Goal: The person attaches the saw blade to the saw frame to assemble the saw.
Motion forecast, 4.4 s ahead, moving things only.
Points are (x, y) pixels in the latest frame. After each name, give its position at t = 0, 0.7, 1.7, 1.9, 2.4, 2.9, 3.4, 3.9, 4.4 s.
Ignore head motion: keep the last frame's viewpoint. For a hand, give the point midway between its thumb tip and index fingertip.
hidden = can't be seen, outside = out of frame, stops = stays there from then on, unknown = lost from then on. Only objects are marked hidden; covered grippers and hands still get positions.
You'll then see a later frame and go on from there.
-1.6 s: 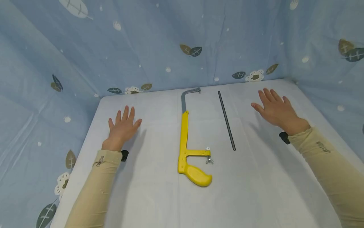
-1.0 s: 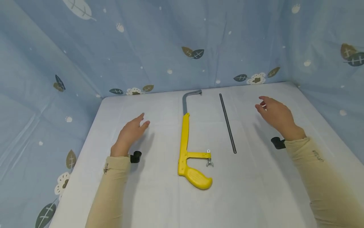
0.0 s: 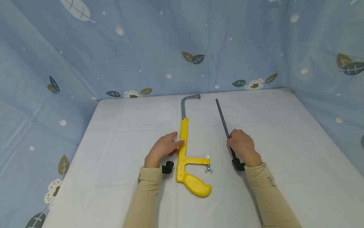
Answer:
thin metal saw blade: (225, 128) (222, 128) (211, 125) (210, 126) (209, 127) (208, 127) (208, 128) (206, 126) (205, 125)
right hand: (231, 142) (228, 140) (214, 134) (212, 134) (211, 135) (210, 135) (209, 136) (209, 135) (206, 135)

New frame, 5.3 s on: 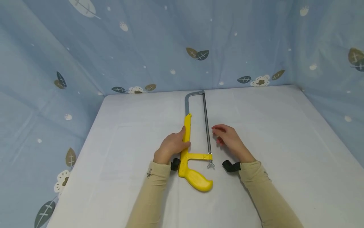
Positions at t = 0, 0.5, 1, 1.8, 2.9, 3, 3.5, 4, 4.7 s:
right hand: (212, 130) (216, 143) (214, 170) (211, 175) (214, 173) stops

